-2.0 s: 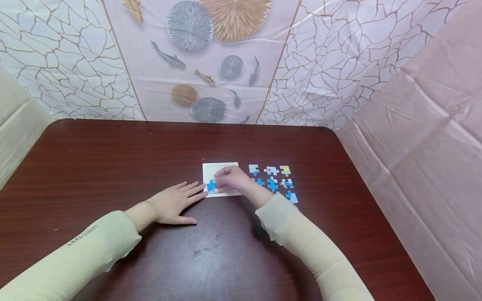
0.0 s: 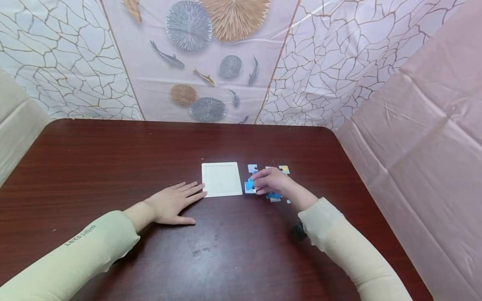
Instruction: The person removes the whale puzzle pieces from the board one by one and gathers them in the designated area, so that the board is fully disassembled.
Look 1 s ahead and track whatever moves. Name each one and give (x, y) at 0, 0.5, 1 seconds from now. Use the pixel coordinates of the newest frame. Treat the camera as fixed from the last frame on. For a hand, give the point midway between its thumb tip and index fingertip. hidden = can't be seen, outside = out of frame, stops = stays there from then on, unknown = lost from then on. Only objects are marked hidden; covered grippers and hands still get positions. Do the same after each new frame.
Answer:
blue and white puzzle piece: (250, 186) (258, 192) (258, 195)
right hand: (256, 181) (265, 187) (265, 189)

